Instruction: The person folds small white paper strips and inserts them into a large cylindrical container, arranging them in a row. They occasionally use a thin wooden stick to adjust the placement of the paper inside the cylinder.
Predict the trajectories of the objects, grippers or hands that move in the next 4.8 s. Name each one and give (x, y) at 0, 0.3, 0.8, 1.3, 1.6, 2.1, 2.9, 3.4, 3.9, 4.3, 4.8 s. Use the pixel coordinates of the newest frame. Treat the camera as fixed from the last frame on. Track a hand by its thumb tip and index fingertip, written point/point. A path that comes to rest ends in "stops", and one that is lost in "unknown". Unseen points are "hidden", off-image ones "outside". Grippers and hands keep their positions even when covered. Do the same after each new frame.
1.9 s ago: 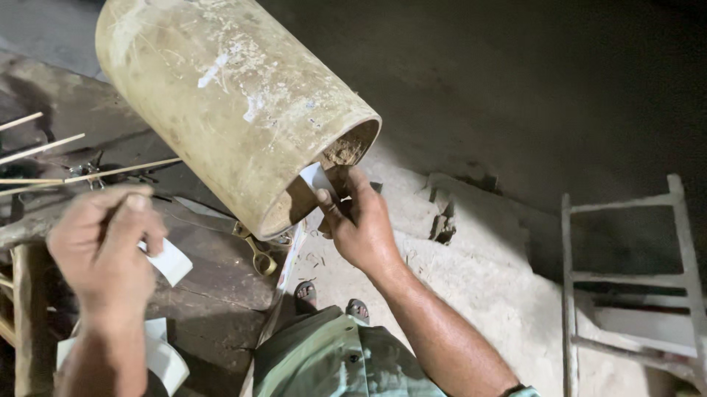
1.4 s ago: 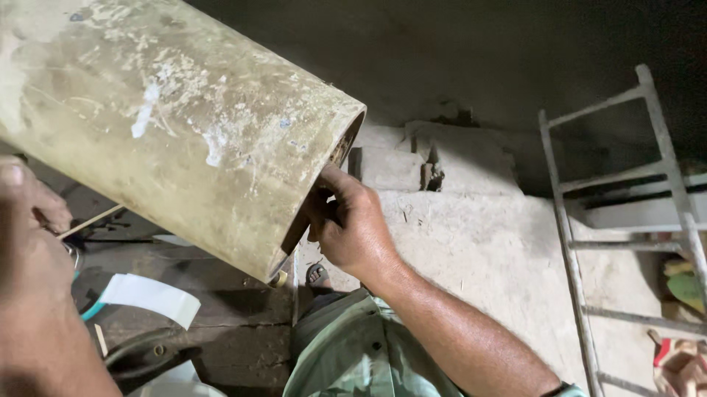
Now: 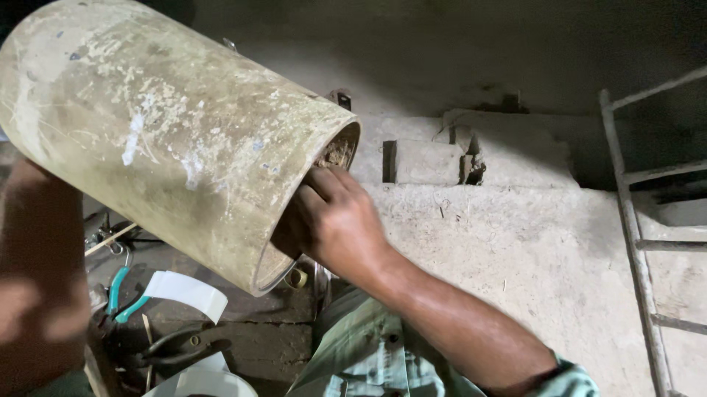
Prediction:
brass-handled scissors: (295, 276) (295, 276) (295, 276) (295, 276) (295, 276) (295, 276) (266, 256) (336, 257) (451, 247) (434, 235) (318, 263)
left hand: (70, 20)/(90, 52) (75, 23)/(95, 59) (96, 27)/(110, 65) (100, 36)/(111, 75) (100, 38)/(107, 79) (75, 83)/(93, 128) (232, 340)/(222, 333) (238, 312)/(227, 301) (146, 262)/(125, 252) (162, 247)/(154, 250) (200, 319)/(197, 322)
right hand: (314, 215)/(305, 185) (324, 215)/(315, 196) (310, 208)/(310, 182) (300, 202)/(297, 171) (291, 202)/(291, 178) (298, 196)/(300, 176) (282, 269)/(279, 247) (367, 280)/(361, 239) (483, 282)/(466, 234) (472, 276)/(449, 226) (347, 278)/(334, 249)

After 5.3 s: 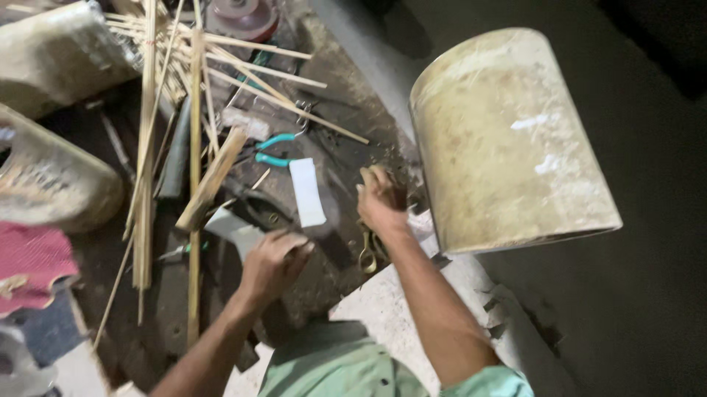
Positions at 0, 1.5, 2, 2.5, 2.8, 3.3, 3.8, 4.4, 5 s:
long thin wooden stick: (289, 107) (476, 368) (526, 364) (552, 354) (554, 349) (537, 337) (519, 339) (542, 346) (522, 341)
left hand: (315, 241)/(309, 235) (491, 360)/(485, 366) (506, 291)/(508, 307) (511, 264)/(517, 277) (511, 258)/(515, 272) (512, 259)/(516, 272) (511, 261)/(510, 272) (514, 253)/(515, 269) (513, 264)/(510, 278)
right hand: (357, 183)/(360, 164) outside outside (543, 376)/(539, 362) (547, 361)/(542, 345) (525, 358)/(522, 347) (510, 350)/(494, 344) (539, 354)/(528, 342) (510, 353)/(506, 343)

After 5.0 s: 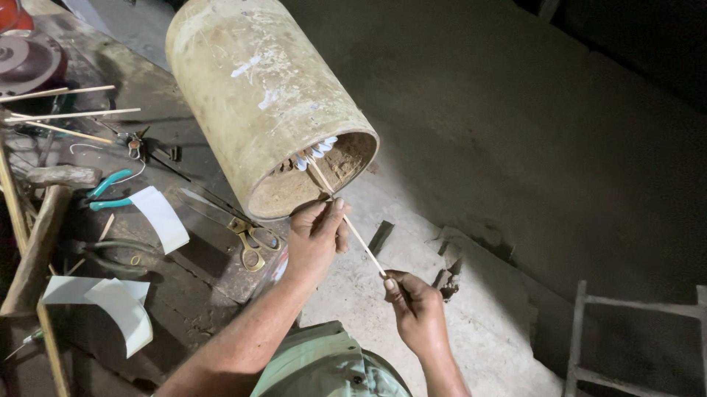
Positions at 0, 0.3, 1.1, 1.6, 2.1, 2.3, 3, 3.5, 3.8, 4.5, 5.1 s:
long thin wooden stick: (378, 267) (391, 264) (409, 233) (407, 241) (415, 237) (418, 222) (421, 231) (429, 205) (433, 210) (427, 192) (441, 241)
short wooden stick: hidden hidden (334, 253) (320, 266) (318, 269) (314, 277) hidden hidden hidden hidden hidden
left hand: (343, 204)/(350, 217) (335, 214)/(334, 196) (344, 288)/(344, 283) (323, 298)/(332, 284) (319, 300)/(327, 289) (318, 303)/(321, 293) (310, 290)/(311, 280) (259, 242)/(257, 231) (290, 191)/(246, 126) (273, 189)/(253, 116) (270, 190)/(246, 119)
right hand: (387, 282)/(385, 275) (403, 285)/(401, 279) (384, 216)/(362, 181) (347, 193)/(371, 216) (354, 203)/(362, 217) (356, 196)/(367, 215) (388, 215)/(367, 181) (372, 186)/(378, 206) (376, 195)/(373, 185) (323, 179)/(333, 180) (390, 203)/(385, 192)

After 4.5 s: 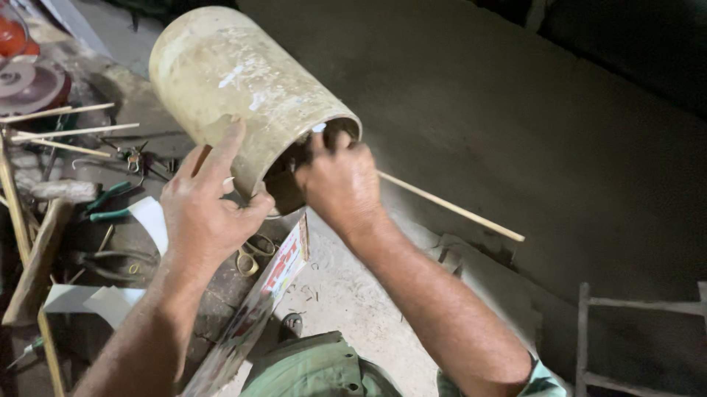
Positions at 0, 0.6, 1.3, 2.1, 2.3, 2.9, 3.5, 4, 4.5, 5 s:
long thin wooden stick: (409, 187) (424, 231) (375, 227) (376, 215) (376, 215) (379, 218) (355, 278) (201, 222) (187, 255) (187, 255)
white paper strip: (151, 222) (151, 222) (151, 222) (151, 222) (151, 222) (151, 222) (151, 222) (151, 222) (137, 201) (155, 194)
small stack of white paper strips: hidden hidden hidden hidden hidden hidden hidden (111, 207) (111, 207) (146, 190)
left hand: (260, 187)/(238, 118) (258, 187)/(232, 121) (261, 197)/(227, 135) (258, 200)/(230, 135) (257, 200)/(228, 132) (255, 201)/(228, 132) (197, 232)/(180, 212) (170, 256)/(146, 241) (145, 227)/(128, 209) (144, 228)/(150, 208)
right hand: (310, 179)/(320, 180) (375, 199)/(369, 189) (338, 202)/(338, 194) (325, 201)/(320, 180) (327, 202)/(322, 178) (331, 206)/(329, 178) (335, 272)/(337, 267) (199, 221)/(189, 193) (230, 252)/(228, 240) (252, 300)/(251, 287)

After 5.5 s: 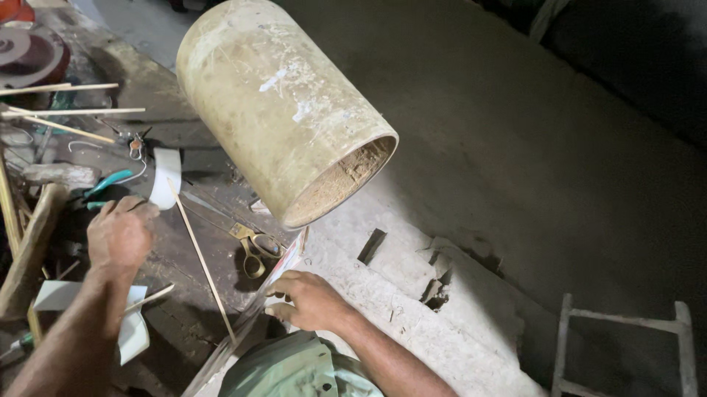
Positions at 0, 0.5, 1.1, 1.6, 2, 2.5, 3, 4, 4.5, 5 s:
white paper strip: (166, 179) (155, 187) (212, 230) (266, 311) (301, 352) (303, 365) (304, 366) (268, 352) (318, 304) (344, 259)
small stack of white paper strips: (166, 179) (143, 193) (151, 192) stops
left hand: (158, 214)/(164, 199) (162, 214)/(124, 218) (220, 273)/(213, 279) (246, 272)/(247, 254) (279, 292)/(284, 283) (299, 313)/(297, 294) (301, 315)/(299, 307) (303, 310)/(299, 310) (316, 304)/(307, 307) (327, 306)/(336, 287)
right hand: (272, 313)/(268, 296) (277, 299)/(278, 283) (226, 248)/(230, 247) (257, 297)/(255, 266) (301, 294)/(293, 284) (313, 305)/(310, 296) (313, 310)/(310, 305) (317, 312)/(311, 300) (327, 305)/(328, 294) (375, 263)/(365, 258)

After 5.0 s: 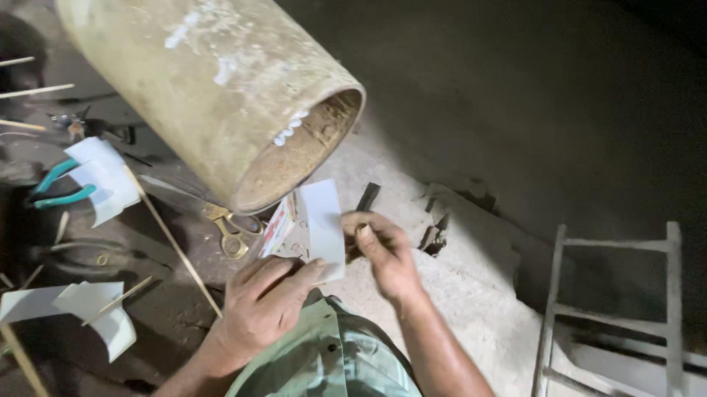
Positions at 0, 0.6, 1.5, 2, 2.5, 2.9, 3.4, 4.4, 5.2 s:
white paper strip: (324, 229) (333, 299) (330, 323) (310, 300) (280, 337) (310, 286) (306, 272) (292, 230) hidden
left hand: (308, 282)/(314, 264) (320, 254)/(324, 242) (324, 272)/(320, 264) (299, 257)/(291, 260) (312, 281)/(311, 285) (303, 292)/(296, 289) (301, 278)/(294, 279) (169, 197)/(179, 197) outside
right hand: (358, 228)/(347, 223) (339, 258)/(332, 242) (335, 266)/(333, 266) (339, 258)/(337, 250) (319, 287)/(316, 274) (312, 287)/(309, 280) (355, 227)/(355, 223) (298, 246)/(301, 218) (289, 187)/(303, 146)

